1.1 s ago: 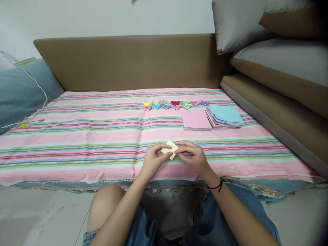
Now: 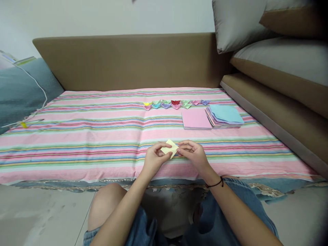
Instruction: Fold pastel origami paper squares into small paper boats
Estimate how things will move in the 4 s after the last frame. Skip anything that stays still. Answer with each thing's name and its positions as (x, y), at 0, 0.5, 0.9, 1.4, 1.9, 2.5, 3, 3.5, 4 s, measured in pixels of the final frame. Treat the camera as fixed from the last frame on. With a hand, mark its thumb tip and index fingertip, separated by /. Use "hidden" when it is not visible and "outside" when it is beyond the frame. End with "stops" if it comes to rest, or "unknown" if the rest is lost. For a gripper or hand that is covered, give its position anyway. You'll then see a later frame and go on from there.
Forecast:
left hand: (173, 153)/(171, 148) (174, 153)/(173, 149) (176, 155)/(174, 150) (176, 156)/(177, 152) (176, 156)/(178, 151) (173, 153)/(173, 147) (176, 152)/(168, 145) (173, 150)/(162, 145) (171, 151)/(171, 145)
right hand: (177, 149)/(178, 146) (176, 151)/(178, 144) (175, 152)/(179, 144) (175, 153)/(178, 144) (174, 154)/(178, 143) (178, 149)/(185, 141) (176, 151)/(184, 141) (177, 150)/(179, 148) (179, 150)/(178, 146)

